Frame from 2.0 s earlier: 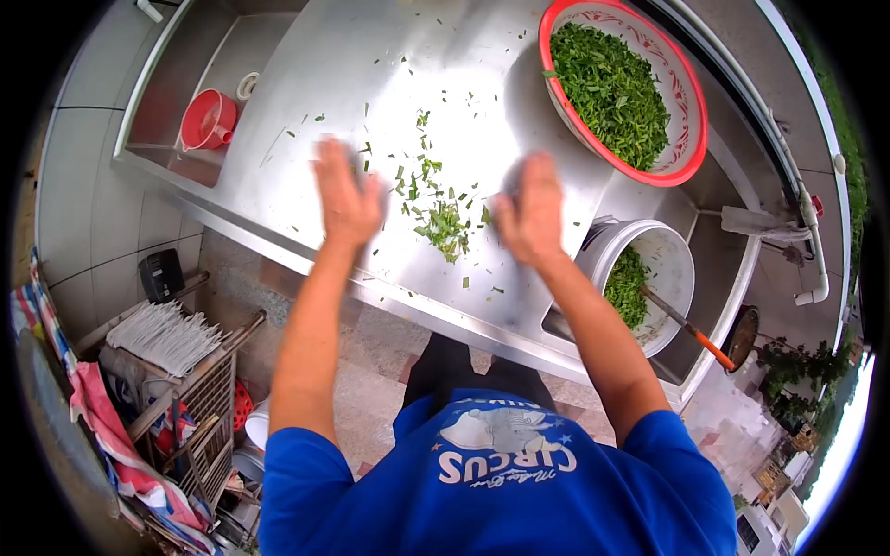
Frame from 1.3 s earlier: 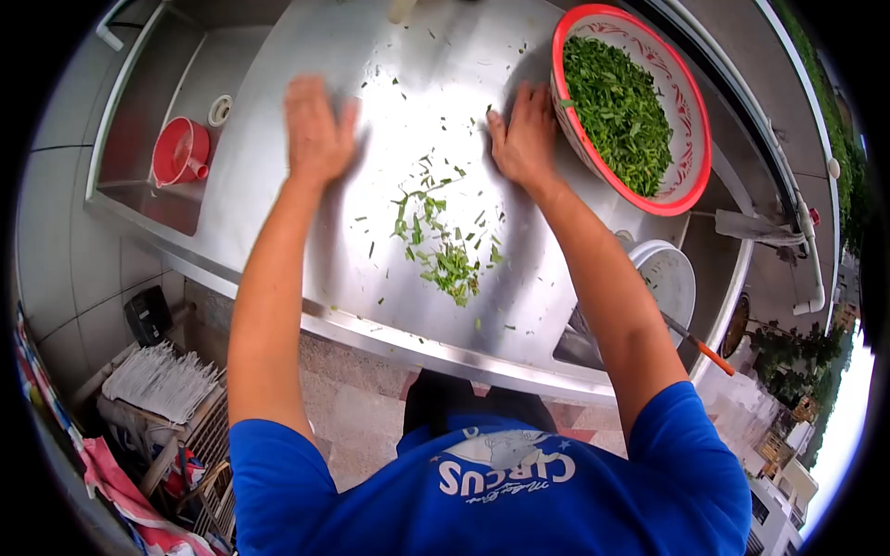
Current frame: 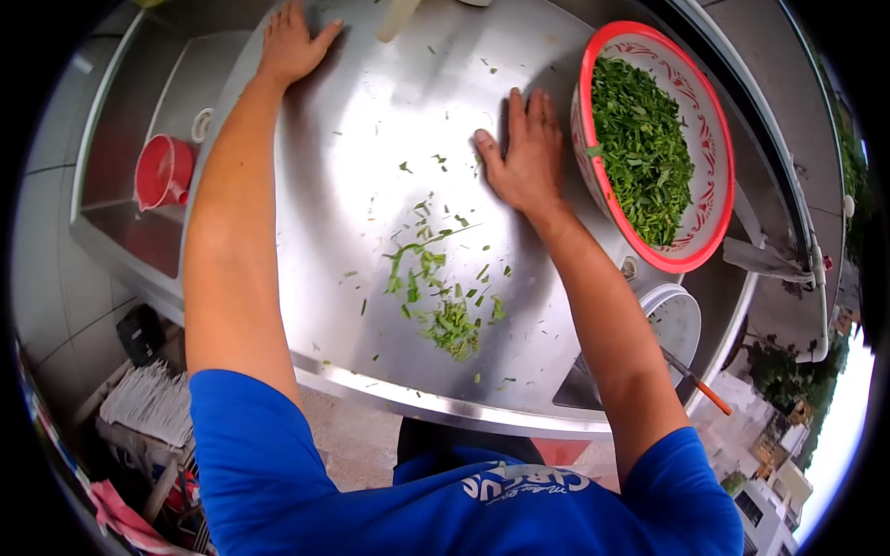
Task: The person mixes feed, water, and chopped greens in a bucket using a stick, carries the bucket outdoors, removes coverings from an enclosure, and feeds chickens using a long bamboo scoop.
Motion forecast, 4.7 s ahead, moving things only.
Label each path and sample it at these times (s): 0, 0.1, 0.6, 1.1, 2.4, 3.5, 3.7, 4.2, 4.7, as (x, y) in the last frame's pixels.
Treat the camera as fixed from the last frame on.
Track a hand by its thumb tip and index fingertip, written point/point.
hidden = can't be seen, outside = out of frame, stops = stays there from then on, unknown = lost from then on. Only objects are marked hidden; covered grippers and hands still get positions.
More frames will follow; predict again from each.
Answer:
small pile of chopped greens: (448, 317) (448, 317) (448, 317) (448, 317) (418, 314) (538, 366) (534, 359) (539, 379) hidden
left hand: (334, 23)/outside (357, 9)/outside (411, 48)/(404, 9) (472, 248)/(464, 173) (415, 360)/(356, 352) (499, 360)/(441, 353) (505, 381)/(453, 363) (436, 350)/(380, 336) (517, 394)/(474, 378)
right hand: (480, 135)/(517, 91) (479, 137)/(517, 92) (469, 113)/(508, 66) (474, 233)/(472, 180) (448, 333)/(444, 325) (543, 403)/(564, 374) (512, 372)/(524, 339) (540, 382)/(533, 363) (638, 393)/(636, 386)

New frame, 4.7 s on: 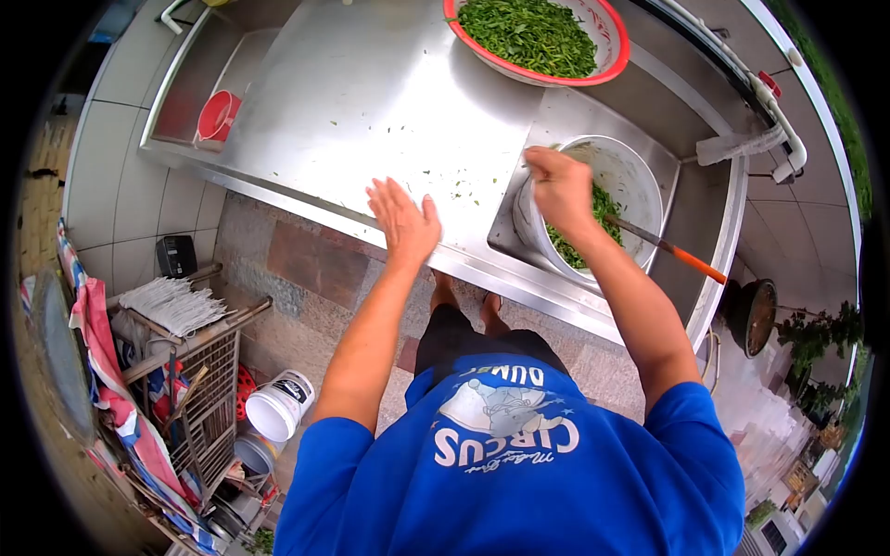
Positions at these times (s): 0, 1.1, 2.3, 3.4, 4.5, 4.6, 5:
orange-handled stirring stick: (665, 246) (665, 246) (665, 246) (675, 230) (725, 230) (707, 222) (675, 261)
left hand: (434, 199)/(395, 179) (455, 218)/(458, 196) (581, 203)/(583, 196) (556, 158)/(551, 144) (553, 157)/(546, 146) stops
right hand: (538, 170)/(528, 157) (567, 253)/(569, 251) (608, 225)/(606, 220) (654, 213)/(655, 192) (693, 208)/(697, 198) (677, 200)/(673, 179) (640, 250)/(637, 251)

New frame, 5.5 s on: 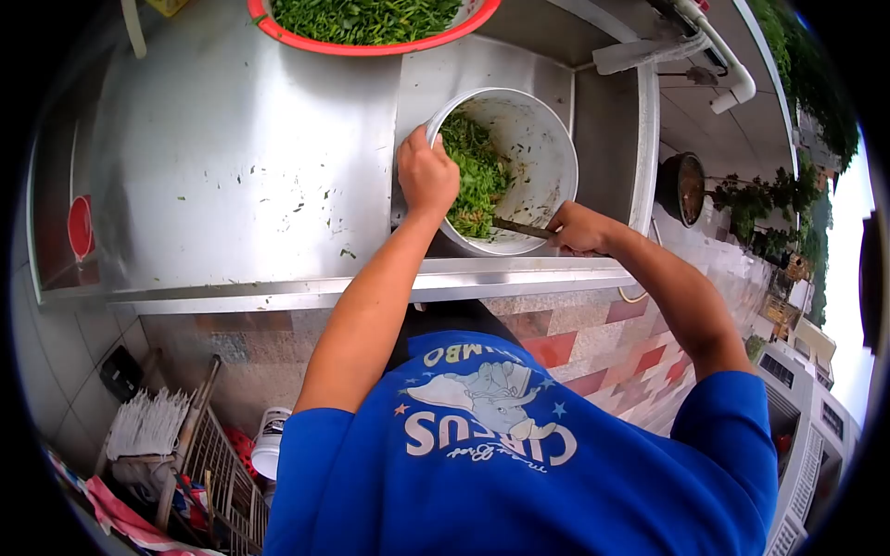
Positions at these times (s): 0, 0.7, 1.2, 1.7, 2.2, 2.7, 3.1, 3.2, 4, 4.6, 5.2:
orange-handled stirring stick: (563, 236) (642, 184) (524, 160) (663, 163) (548, 150) (581, 152) (592, 169) (581, 174) (563, 225) (599, 214) (602, 217)
right hand: (551, 243)/(555, 246) (635, 192)/(634, 181) (505, 186)/(497, 177) (630, 186)/(631, 170) (571, 172)/(566, 171) (601, 163)/(600, 162) (554, 186)/(550, 180) (561, 192)/(554, 185) (564, 228)/(558, 230) (598, 215)/(590, 223) (571, 228)/(559, 206)

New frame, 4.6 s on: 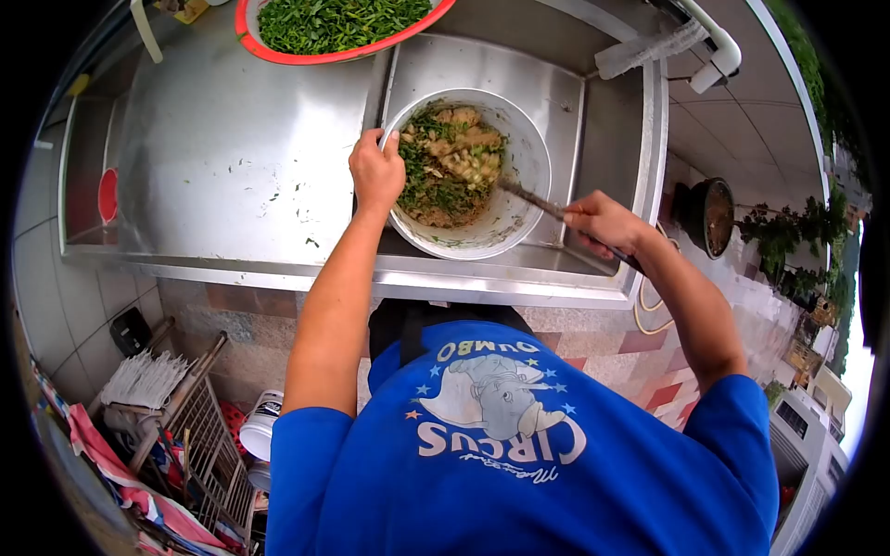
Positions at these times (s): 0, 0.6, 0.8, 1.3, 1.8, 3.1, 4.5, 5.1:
orange-handled stirring stick: (577, 224) (577, 227) (600, 237) (622, 175) (584, 245) (568, 223) (542, 169) (563, 164)
right hand: (565, 221)/(558, 231) (531, 234)/(520, 210) (550, 240)/(535, 213) (567, 175)/(567, 166) (530, 228)/(531, 215) (520, 220)/(520, 206) (551, 172)/(553, 177) (532, 176)/(528, 171)

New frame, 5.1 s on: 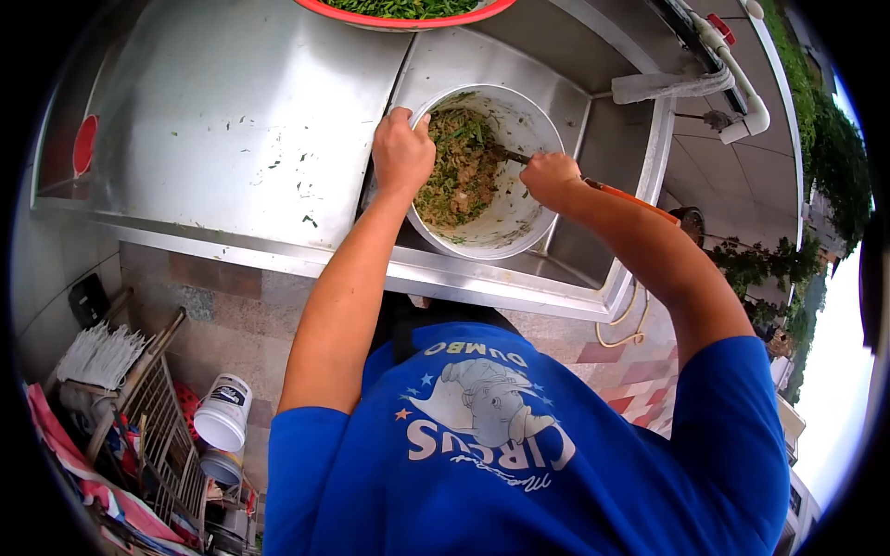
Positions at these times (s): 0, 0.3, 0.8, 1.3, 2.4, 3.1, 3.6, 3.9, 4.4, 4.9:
white mixing bucket: (484, 172) (481, 171) (492, 170) stops
orange-handled stirring stick: (577, 179) (563, 196) (555, 239) (651, 207) (576, 223) (620, 176) (573, 193) (560, 168) (578, 185) (593, 256)
left hand: (425, 116)/(410, 115) (424, 118)/(411, 118) (449, 103)/(434, 102) (456, 100)/(440, 98) stops
right hand: (546, 186)/(541, 180) (540, 203)/(535, 199) (545, 239)/(547, 245) (622, 206)/(618, 199) (571, 217)/(563, 228) (579, 172)/(575, 158) (526, 188)/(521, 187) (511, 181)/(499, 177) (550, 192)/(557, 192) (592, 243)/(581, 261)

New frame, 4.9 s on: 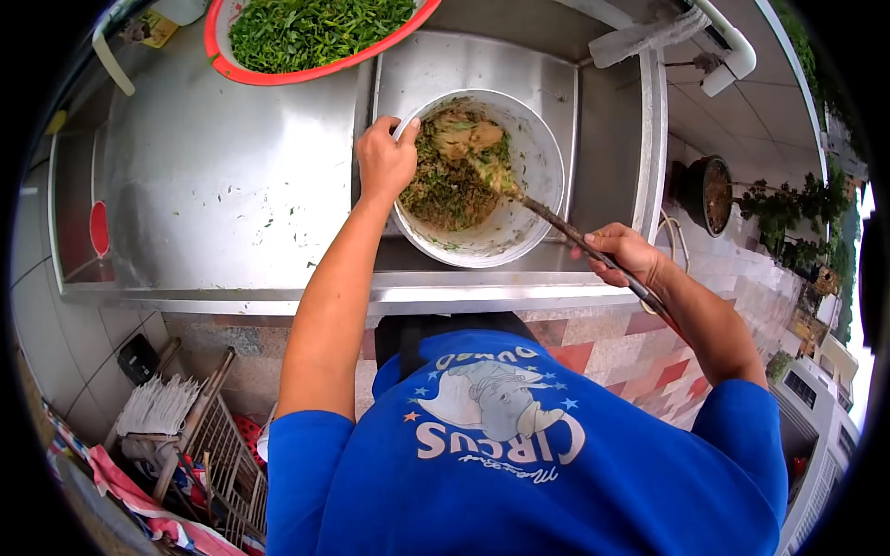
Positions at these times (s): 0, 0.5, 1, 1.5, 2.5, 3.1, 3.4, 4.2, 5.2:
white mixing bucket: (476, 178) (477, 178) (477, 192) (472, 192) (468, 190) (462, 195) (466, 192) stops
orange-handled stirring stick: (591, 249) (629, 169) (569, 204) (555, 248) (509, 212) (593, 174) (547, 191) (569, 183) (610, 170)
left hand: (415, 123)/(399, 127) (415, 126)/(399, 131) (415, 143)/(401, 149) (412, 136)/(395, 142) (408, 134)/(392, 139) (407, 136)/(392, 143) (406, 138)/(392, 143) (411, 138)/(396, 142) (406, 128)/(391, 133)
right hand: (588, 236)/(579, 256) (582, 171)/(580, 151) (521, 223)/(514, 213) (535, 237)/(540, 256) (459, 218)/(441, 191) (540, 188)/(531, 170) (500, 215)/(493, 204) (511, 185)/(511, 187) (546, 153)/(546, 156)

